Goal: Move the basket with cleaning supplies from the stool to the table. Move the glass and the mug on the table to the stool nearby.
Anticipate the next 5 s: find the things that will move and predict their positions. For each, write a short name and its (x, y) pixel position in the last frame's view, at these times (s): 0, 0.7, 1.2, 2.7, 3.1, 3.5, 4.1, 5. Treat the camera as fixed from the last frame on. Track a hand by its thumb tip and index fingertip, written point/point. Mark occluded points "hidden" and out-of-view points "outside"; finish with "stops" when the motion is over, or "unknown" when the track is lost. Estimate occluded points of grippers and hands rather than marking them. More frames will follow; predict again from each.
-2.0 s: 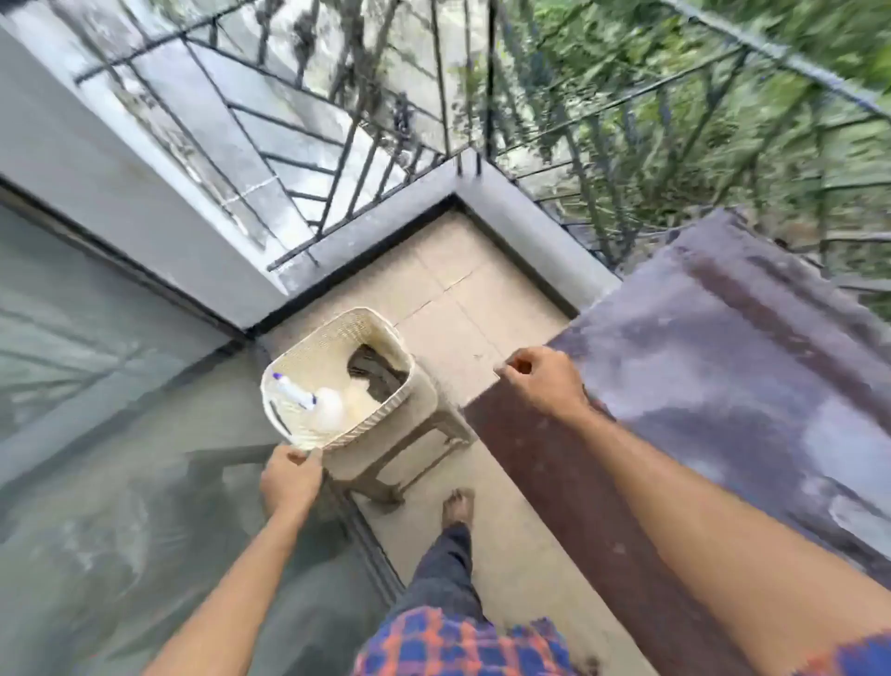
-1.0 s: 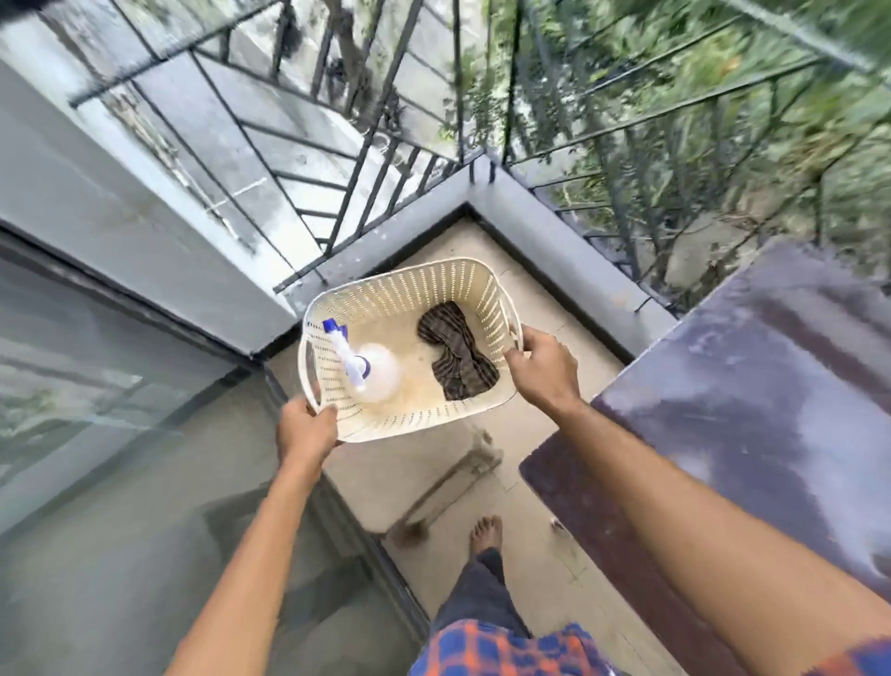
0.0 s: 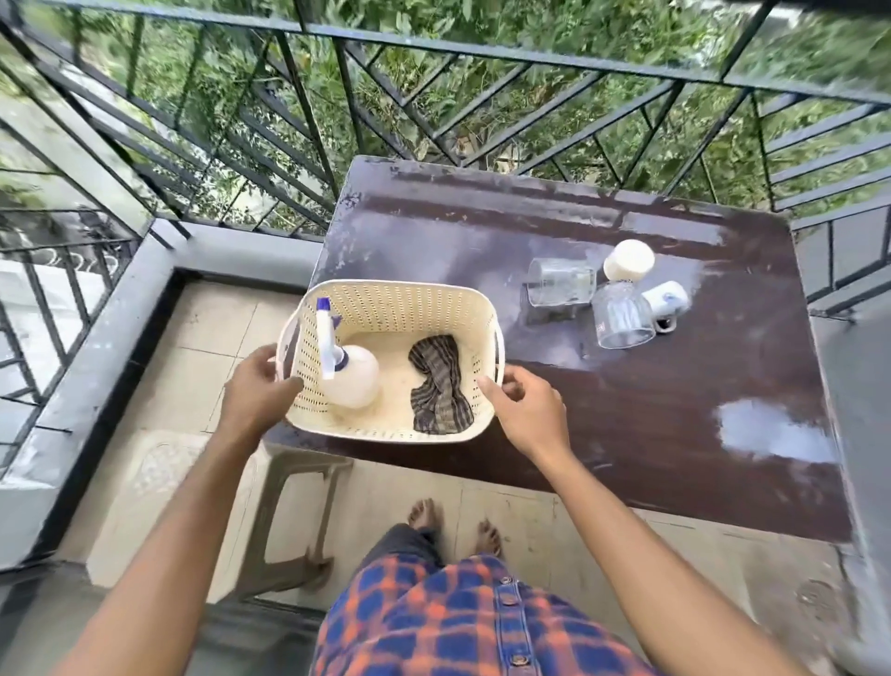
clear drinking glass: (561, 283) (561, 283) (566, 277) (16, 536) (91, 548) (106, 536) (90, 544) (90, 544)
clear drinking glass: (622, 315) (622, 315) (623, 308) (99, 448) (131, 467) stops
left hand: (297, 384)/(298, 359) (555, 277)/(543, 235) (572, 308)/(553, 263) (72, 519)/(16, 525) (119, 534)/(74, 542) (137, 528)/(83, 533) (32, 375)/(30, 364) (601, 261)/(598, 255)
right hand: (482, 378)/(490, 376) (609, 327)/(656, 316) (603, 320)/(646, 308) (103, 469)/(65, 439) (138, 479)/(108, 458) (146, 491)/(111, 465) (99, 337)/(97, 326) (680, 321)/(683, 291)

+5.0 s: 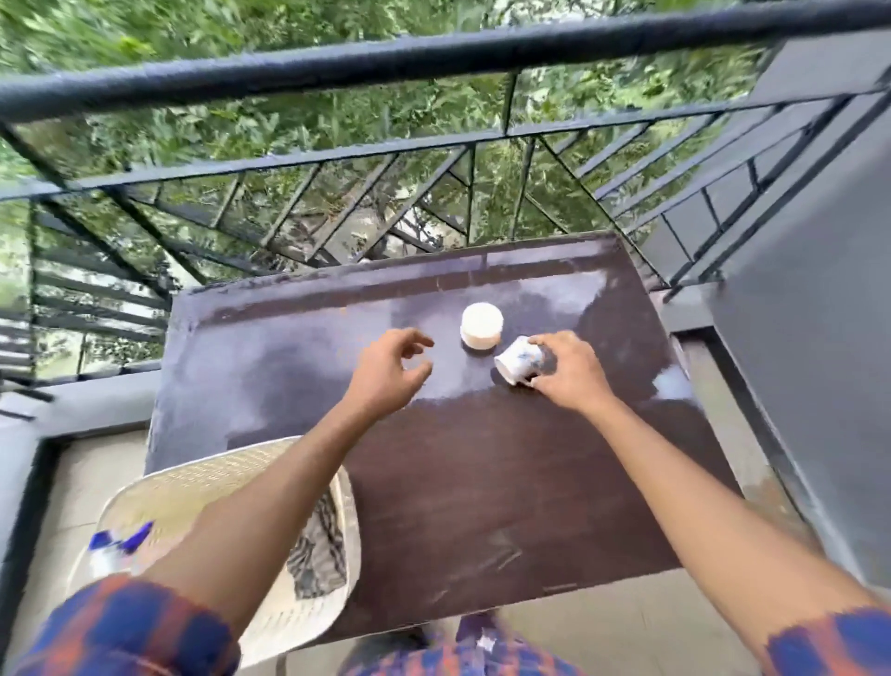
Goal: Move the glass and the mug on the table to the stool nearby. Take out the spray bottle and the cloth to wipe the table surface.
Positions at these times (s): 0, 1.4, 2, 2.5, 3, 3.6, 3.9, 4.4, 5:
dark checked cloth: (319, 551) (319, 551) (319, 551) (319, 551) (319, 551) (319, 551) (319, 551) (319, 551) (310, 534)
cream plastic cup: (482, 326) (364, 313) outside outside outside outside outside outside hidden
white mug with blue print: (521, 361) (467, 325) outside outside outside outside stops
left hand: (427, 365)/(428, 353) (397, 330)/(364, 285) outside outside outside outside outside outside/(3, 649) (181, 570)/(146, 512)
right hand: (535, 385)/(531, 350) (453, 350)/(456, 297) outside outside outside outside outside outside (277, 533)/(298, 490)

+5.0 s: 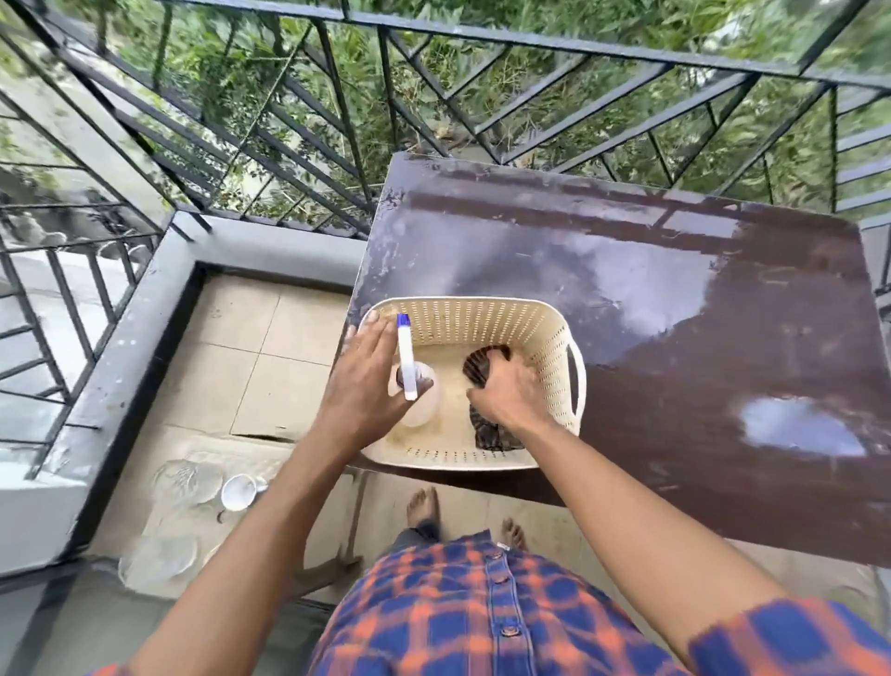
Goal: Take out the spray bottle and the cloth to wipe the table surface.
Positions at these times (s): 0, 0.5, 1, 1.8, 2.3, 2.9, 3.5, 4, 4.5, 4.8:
white spray bottle with blue nozzle: (412, 379) (434, 357) (470, 325) (788, 350) (711, 293) (732, 289) (747, 277) (737, 264) (688, 259) (659, 255)
dark checked cloth: (491, 401) (496, 398) (547, 337) (830, 342) (764, 276) (866, 285) (859, 241) (833, 232) (697, 220) (754, 199)
left hand: (428, 381)/(398, 326) (469, 327)/(457, 333) (480, 239)/(496, 263) (786, 263)/(793, 294) (705, 224)/(714, 249) (732, 228)/(742, 249) (743, 216)/(751, 237) (731, 203)/(742, 223) (678, 198)/(688, 217) (643, 192)/(657, 206)
right hand: (474, 389)/(492, 360) (480, 374)/(498, 351) (551, 318)/(553, 286) (807, 349)/(822, 327) (724, 279)/(732, 256) (850, 299)/(852, 271) (845, 261)/(846, 232) (813, 258)/(813, 226) (664, 255)/(643, 228) (730, 215)/(725, 186)

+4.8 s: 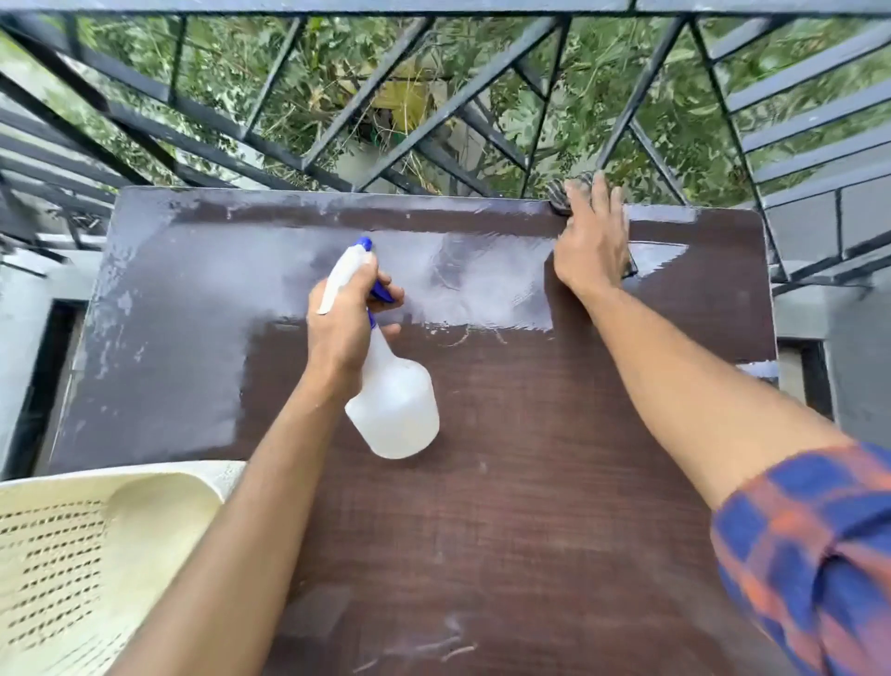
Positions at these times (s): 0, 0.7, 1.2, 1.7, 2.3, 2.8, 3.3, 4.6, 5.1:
white spray bottle with blue nozzle: (384, 368) (333, 372) (339, 377) (351, 388) (359, 393) (345, 381) (458, 364) (343, 465) (349, 523)
dark checked cloth: (585, 220) (439, 213) (400, 320) (409, 282) (405, 286) (397, 253) (657, 236) (379, 334) (441, 470)
left hand: (369, 258)/(388, 282) (313, 260)/(331, 282) (335, 268)/(355, 292) (351, 275)/(370, 301) (343, 280)/(367, 301) (323, 272)/(348, 295) (460, 252)/(477, 281) (310, 346)/(338, 368) (340, 404)/(364, 425)
right hand: (576, 230)/(571, 186) (460, 227)/(441, 187) (458, 345)/(413, 320) (419, 306)/(381, 271) (467, 233)/(448, 215) (385, 265)/(373, 226) (624, 233)/(636, 196) (368, 344)/(352, 299) (402, 499)/(370, 473)

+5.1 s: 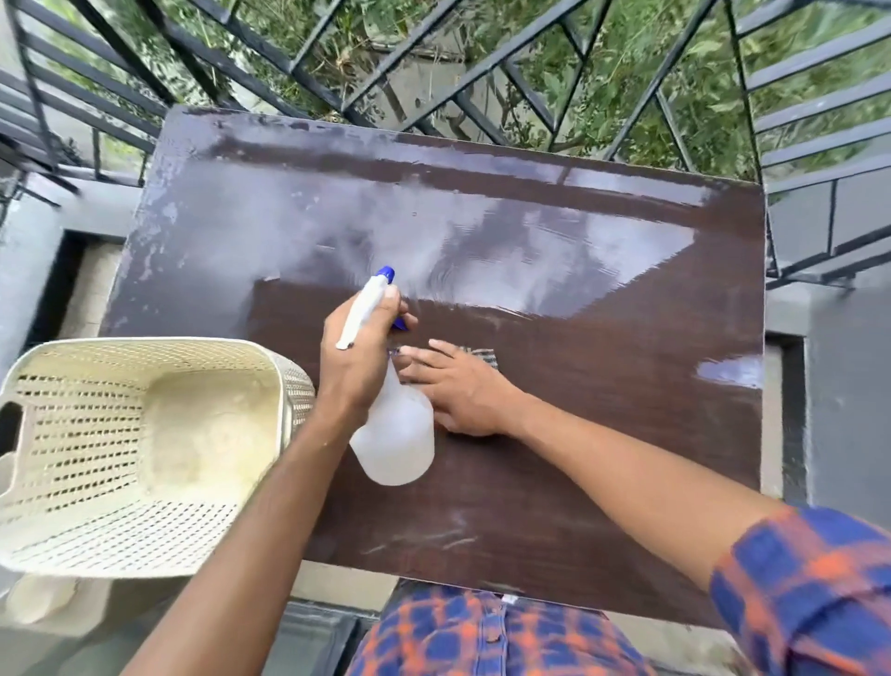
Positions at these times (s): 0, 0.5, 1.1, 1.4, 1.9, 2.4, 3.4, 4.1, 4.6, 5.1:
white spray bottle with blue nozzle: (388, 394) (421, 392) (480, 430) (447, 473) (367, 577) outside (339, 627) (433, 628) (455, 621) (456, 558)
dark checked cloth: (466, 368) (636, 340) (760, 450) (633, 412) (422, 471) (374, 509) (589, 564) (755, 605) (736, 595) (545, 539)
left hand: (391, 288)/(406, 315) (444, 290)/(454, 316) (517, 335)/(521, 359) (463, 366)/(474, 385) (353, 475)/(370, 473) (285, 601)/(308, 585) (343, 533)/(359, 528) (465, 532)/(474, 548) (487, 524)/(497, 546) (474, 462)/(482, 479)
right hand: (421, 406)/(393, 384) (604, 343)/(618, 308) (708, 441)/(746, 418) (570, 398)/(603, 364) (393, 490)/(365, 463) (354, 506)/(322, 478) (571, 537)/(568, 496) (720, 567)/(746, 532) (688, 550)/(716, 517) (509, 543)/(499, 499)

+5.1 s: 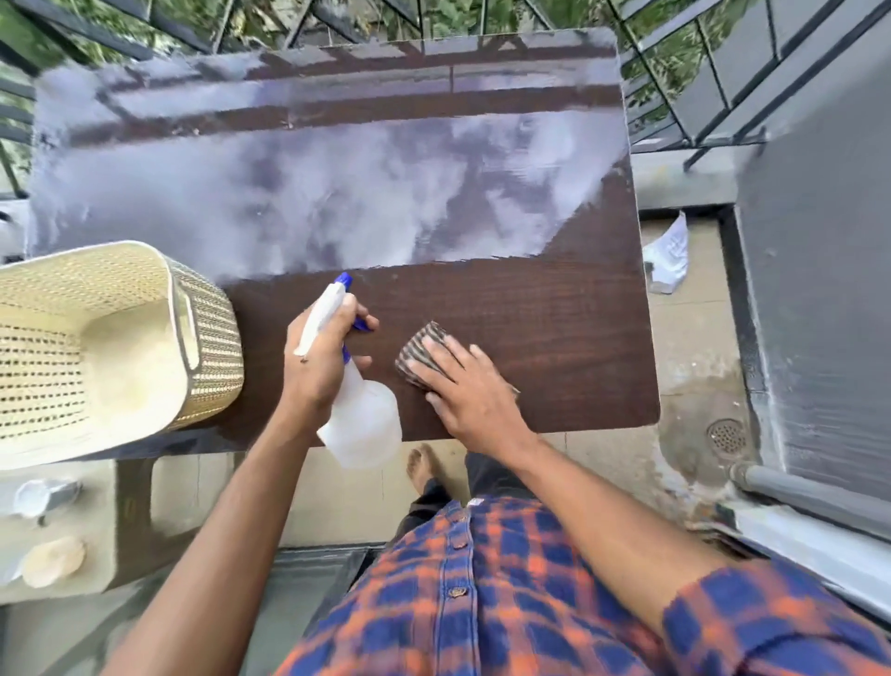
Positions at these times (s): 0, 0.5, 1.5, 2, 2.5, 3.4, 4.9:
white spray bottle with blue nozzle: (354, 385) (341, 363) (313, 431) (248, 516) (292, 405) (259, 160) (346, 154)
dark checked cloth: (439, 362) (518, 238) (398, 319) (316, 424) (306, 319) (328, 55) (590, 74)
left hand: (349, 298)/(366, 317) (326, 274)/(345, 292) (298, 343)/(319, 356) (215, 436)/(244, 440) (255, 324)/(272, 325) (224, 64)/(250, 92) (345, 64)/(359, 85)
right hand: (433, 397)/(416, 361) (491, 256)/(509, 218) (383, 349)/(377, 309) (333, 442)/(297, 441) (317, 347)/(286, 337) (325, 62)/(315, 28) (574, 78)/(592, 41)

